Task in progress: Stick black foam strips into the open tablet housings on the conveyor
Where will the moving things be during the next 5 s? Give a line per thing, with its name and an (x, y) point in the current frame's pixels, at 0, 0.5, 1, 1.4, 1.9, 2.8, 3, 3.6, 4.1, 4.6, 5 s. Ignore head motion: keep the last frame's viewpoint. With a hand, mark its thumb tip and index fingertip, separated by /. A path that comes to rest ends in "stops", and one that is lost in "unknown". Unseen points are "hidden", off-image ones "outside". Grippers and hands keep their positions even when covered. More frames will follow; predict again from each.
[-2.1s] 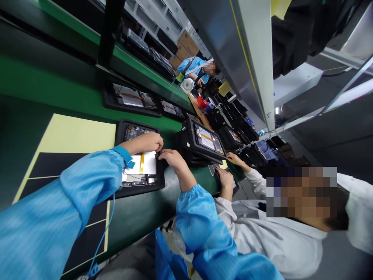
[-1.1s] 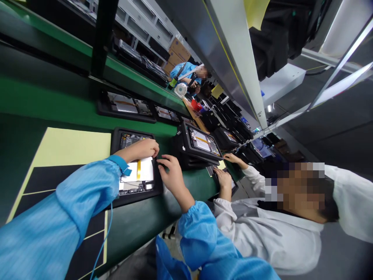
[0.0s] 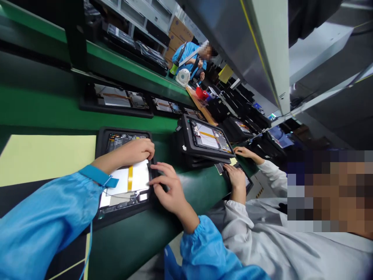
left hand: (147, 154)/(147, 161) (150, 162)/(149, 169) (151, 164)/(145, 169) (150, 157)/(147, 161) (149, 152)/(150, 159) (145, 151)/(149, 157) stops
right hand: (157, 182)/(148, 184) (165, 178)/(158, 177) (162, 177)/(156, 174) (153, 164)/(147, 162) (155, 163)/(149, 164) (151, 164)/(147, 164) (152, 164)/(147, 165) (154, 162)/(148, 162) (152, 163)/(149, 164) (151, 162)/(148, 164) (149, 163)/(147, 164)

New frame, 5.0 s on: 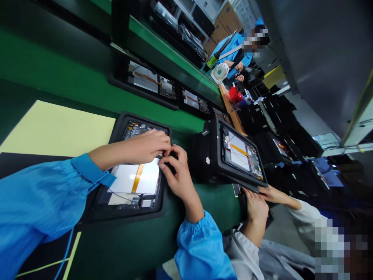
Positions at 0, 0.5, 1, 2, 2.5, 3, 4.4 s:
left hand: (160, 150)/(164, 155) (160, 150)/(165, 158) (150, 175)/(155, 190) (156, 159)/(159, 169) (157, 156)/(160, 166) (157, 154)/(160, 163) (162, 158)/(164, 159)
right hand: (161, 164)/(159, 165) (178, 174)/(175, 178) (197, 177)/(193, 180) (165, 172)/(162, 172) (163, 168)/(162, 170) (161, 164)/(167, 158) (164, 177)/(157, 176)

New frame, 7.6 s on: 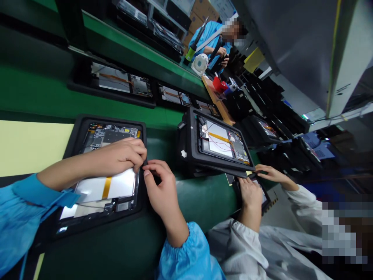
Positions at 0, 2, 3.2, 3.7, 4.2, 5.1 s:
open tablet in black tray: (117, 82) hidden (172, 90) (178, 94) (126, 102) (123, 185)

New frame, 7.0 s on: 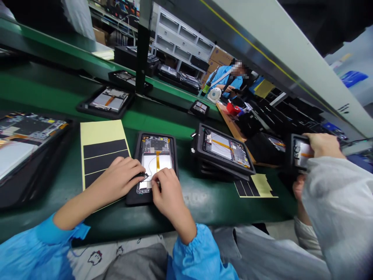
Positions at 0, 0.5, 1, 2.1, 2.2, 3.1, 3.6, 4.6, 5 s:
left hand: (143, 176)/(144, 174) (139, 180)/(142, 180) (145, 177)/(144, 177) (172, 164)/(174, 164) (168, 164)/(175, 169) (157, 186)/(169, 185) (156, 188)/(169, 185) (135, 175)/(140, 166) (104, 175)/(103, 161)
right hand: (154, 181)/(151, 183) (153, 167)/(151, 169) (179, 164)/(174, 165) (178, 175)/(175, 174) (175, 179)/(171, 174) (173, 184)/(172, 185) (169, 186)/(167, 184) (131, 164)/(117, 161) (95, 139)/(89, 137)

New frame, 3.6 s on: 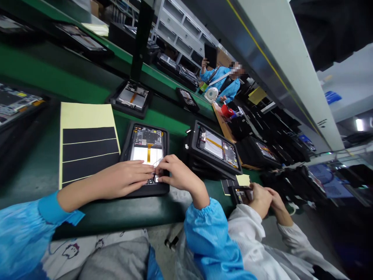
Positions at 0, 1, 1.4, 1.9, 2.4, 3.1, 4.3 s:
left hand: (145, 182)/(159, 179) (124, 167)/(130, 158) (87, 164)/(87, 148) (83, 145)/(81, 134) (82, 145)/(82, 135) (86, 140)/(82, 129) (84, 140)/(77, 127)
right hand: (159, 180)/(157, 178) (121, 154)/(104, 150) (79, 123)/(71, 120) (79, 124)/(70, 123) (78, 124)/(71, 122) (79, 124)/(73, 124) (78, 122)/(66, 123)

